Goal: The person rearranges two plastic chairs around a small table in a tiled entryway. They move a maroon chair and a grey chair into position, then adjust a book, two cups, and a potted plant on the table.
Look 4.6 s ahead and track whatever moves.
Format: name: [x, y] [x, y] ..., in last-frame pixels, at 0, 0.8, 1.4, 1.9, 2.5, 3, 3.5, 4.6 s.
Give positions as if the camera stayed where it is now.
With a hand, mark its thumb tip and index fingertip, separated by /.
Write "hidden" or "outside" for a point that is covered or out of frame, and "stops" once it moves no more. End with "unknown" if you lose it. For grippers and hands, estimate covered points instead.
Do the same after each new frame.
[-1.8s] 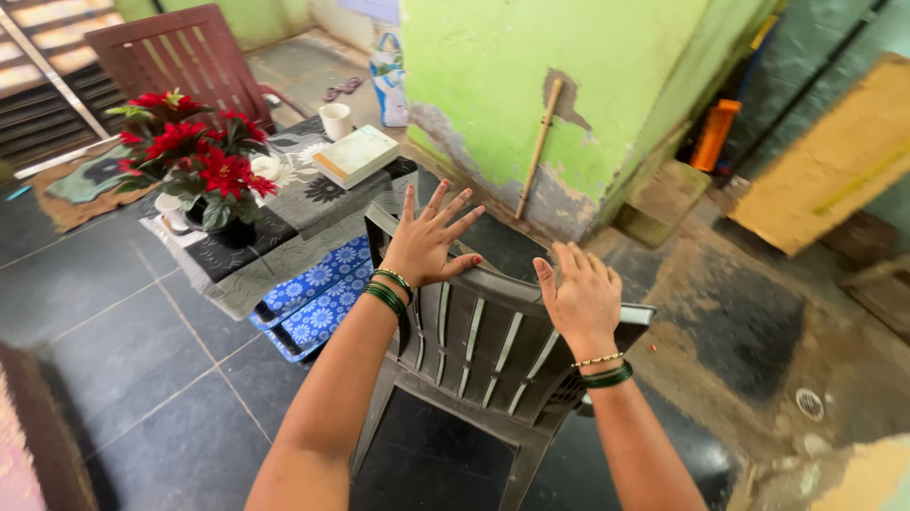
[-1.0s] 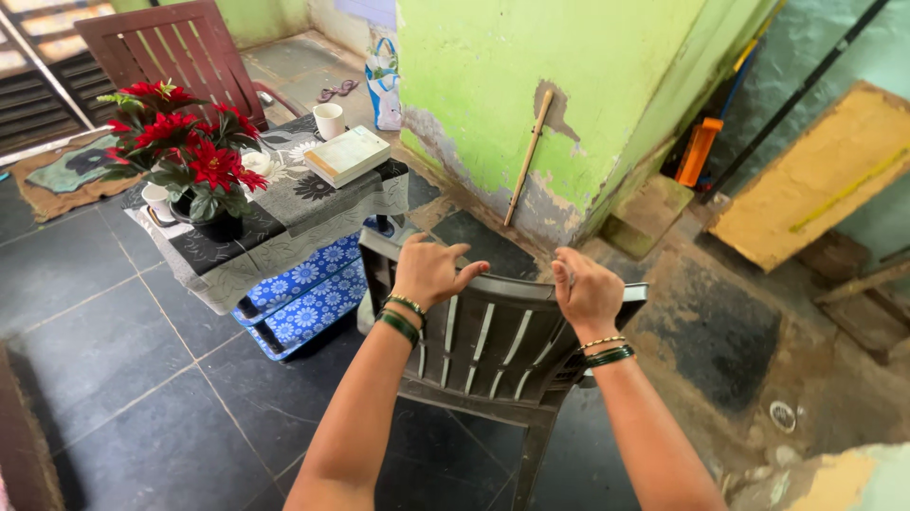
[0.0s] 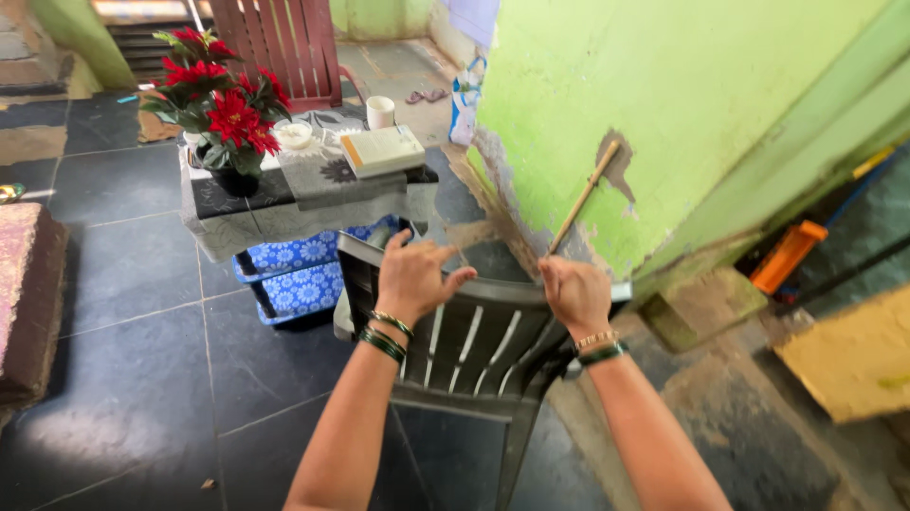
grey plastic chair: [466, 355] [476, 299] [498, 267] [490, 276] [433, 304] [395, 308] [379, 307] [316, 313]
left hand: [477, 274]/[454, 255] [458, 201]/[434, 201] [439, 169]/[421, 181] [416, 169]/[402, 194] [351, 232]/[342, 269] [322, 230]/[292, 241] [289, 212]/[238, 223] [227, 241]/[190, 272]
right hand: [543, 263]/[546, 274] [519, 201]/[524, 219] [501, 193]/[502, 156] [483, 193]/[482, 171] [433, 261]/[458, 241] [389, 257]/[404, 231] [402, 175]/[406, 169] [352, 127]/[345, 149]

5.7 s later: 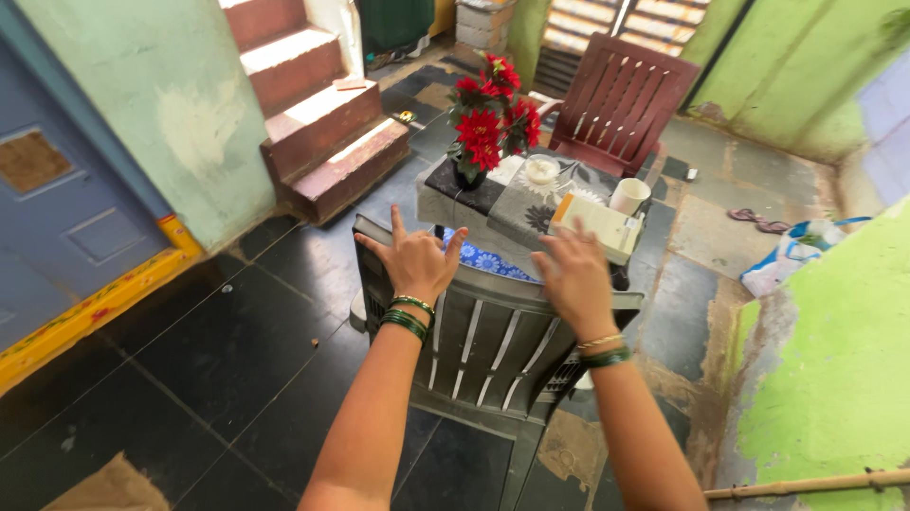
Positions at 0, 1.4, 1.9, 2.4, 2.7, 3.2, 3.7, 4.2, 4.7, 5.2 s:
grey plastic chair: [481, 348] [425, 318] [421, 336] [426, 361] [428, 372] [407, 366] [400, 360] [408, 356] [434, 362] [436, 386]
left hand: [467, 229]/[438, 253] [385, 280]/[373, 293] [358, 319]/[344, 336] [350, 355]/[336, 374] [360, 367]/[339, 382] [355, 365]/[335, 378] [354, 358]/[337, 377] [348, 342]/[340, 358] [411, 381]/[401, 386] [543, 457]/[520, 456]
right hand: [538, 256]/[545, 242] [417, 318]/[451, 321] [393, 368]/[420, 392] [389, 411]/[417, 434] [385, 421]/[415, 441] [385, 422]/[420, 446] [430, 419]/[461, 449] [425, 405]/[455, 435] [444, 419]/[463, 440] [540, 478]/[550, 447]

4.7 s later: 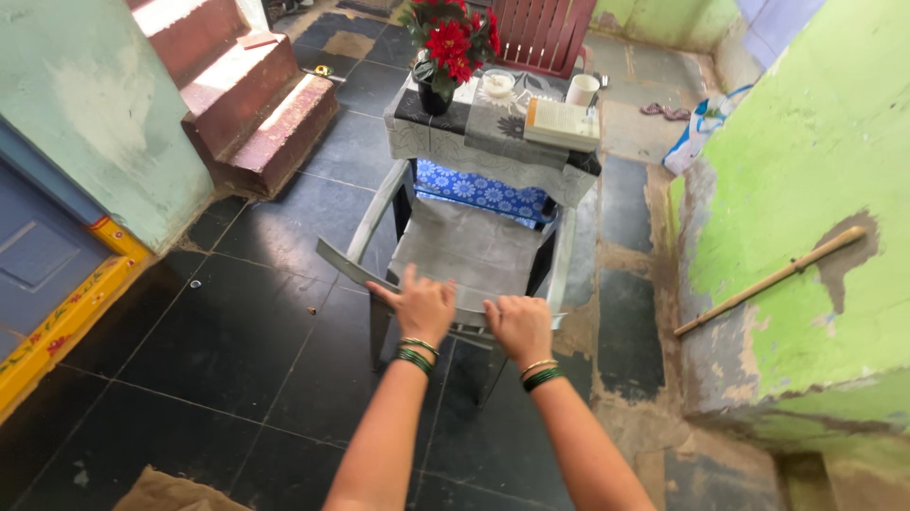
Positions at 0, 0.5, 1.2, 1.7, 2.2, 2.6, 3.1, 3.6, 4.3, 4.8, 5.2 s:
grey plastic chair: [458, 270] [463, 289] [463, 289] [463, 289] [454, 303] [435, 315] [420, 321] [431, 333] stops
left hand: [449, 282]/[437, 292] [572, 307]/[551, 317] [594, 298]/[568, 281] [561, 294]/[526, 290] [555, 313]/[534, 322] [550, 312]/[532, 323] [545, 313]/[525, 323] [547, 260]/[516, 261] [562, 152]/[541, 140] [548, 150]/[532, 145] [543, 154]/[521, 156]
right hand: [486, 303]/[503, 317] [571, 327]/[574, 303] [569, 296]/[561, 272] [550, 284]/[539, 265] [565, 283]/[543, 257] [558, 281]/[542, 256] [552, 283]/[537, 253] [557, 240]/[544, 223] [555, 150]/[545, 133] [560, 143]/[548, 126] [554, 146]/[544, 125]

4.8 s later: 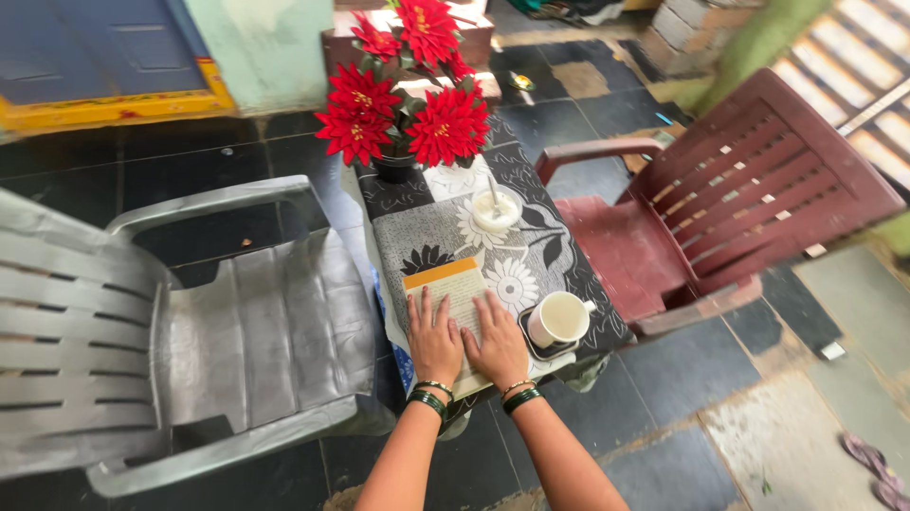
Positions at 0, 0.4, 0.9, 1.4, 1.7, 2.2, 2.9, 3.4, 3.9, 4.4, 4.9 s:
large black and cream mug with coaster: [559, 322] [559, 322] [559, 322] [559, 322] [559, 322] [555, 323] [560, 274] [556, 220] [551, 216] [547, 208] [547, 208]
left hand: [452, 320]/[444, 295] [449, 318]/[417, 292] [448, 314]/[417, 290] [459, 311]/[446, 284] [540, 317]/[516, 295] [546, 321]/[510, 318] [551, 282]/[528, 267] [548, 226]/[527, 208] [547, 218]/[516, 203] [522, 183]/[498, 167] [481, 161]/[458, 150]
right hand: [464, 328]/[478, 295] [458, 323]/[492, 291] [454, 318]/[487, 284] [478, 323]/[481, 294] [540, 295]/[542, 270] [569, 306]/[562, 285] [573, 268]/[568, 261] [569, 214]/[565, 211] [567, 209]/[564, 208] [542, 162]/[541, 151] [495, 147]/[480, 132]

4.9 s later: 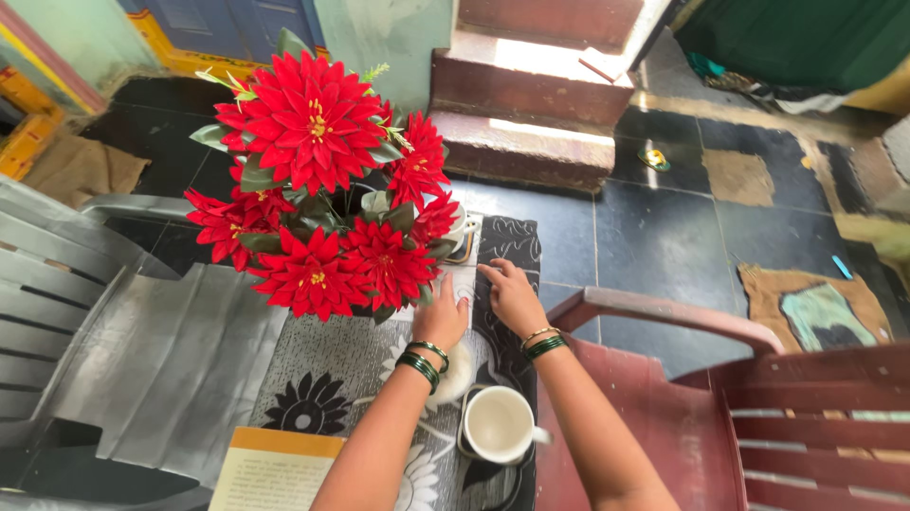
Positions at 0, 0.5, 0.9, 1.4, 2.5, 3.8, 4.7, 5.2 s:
small white cup with coaster: [455, 231] [455, 231] [482, 268] [484, 269] [475, 342] [281, 360] [280, 373] [273, 375]
left hand: [468, 299]/[448, 271] [467, 278]/[436, 248] [468, 283]/[447, 258] [468, 266]/[464, 257] [453, 348]/[437, 318] [251, 361]/[276, 358] [236, 357]/[275, 352] [238, 373]/[281, 363]
right hand: [494, 289]/[479, 264] [486, 280]/[469, 261] [521, 308]/[509, 297] [519, 270]/[518, 262] [509, 365]/[519, 334] [325, 341]/[340, 322] [346, 338]/[357, 355] [346, 335]/[372, 334]

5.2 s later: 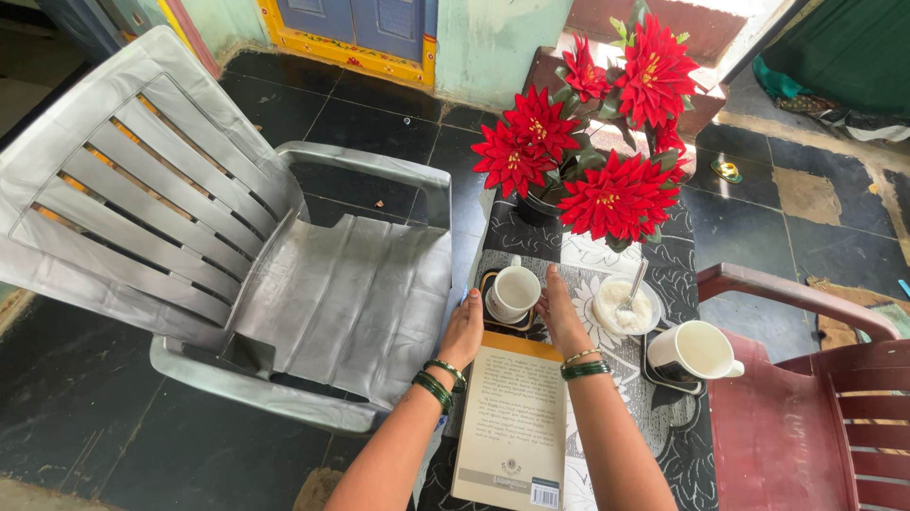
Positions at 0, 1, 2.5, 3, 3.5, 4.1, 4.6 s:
cream book with orange stripe: [512, 417] [517, 416] [570, 441] [566, 452] [573, 444] [607, 459] [605, 460]
small white cup with coaster: [513, 292] [514, 313] stops
left hand: [474, 293]/[477, 294] [502, 393]/[467, 358] [604, 496]/[522, 476] [535, 442]/[504, 374] [529, 449]/[501, 379] [567, 470]/[531, 405] [562, 468]/[535, 408]
right hand: [554, 268]/[549, 275] [546, 382]/[575, 354] [577, 421]/[557, 376] [581, 452]/[615, 404] [625, 473]/[662, 451] [655, 468]/[669, 442] [654, 475]/[673, 448]

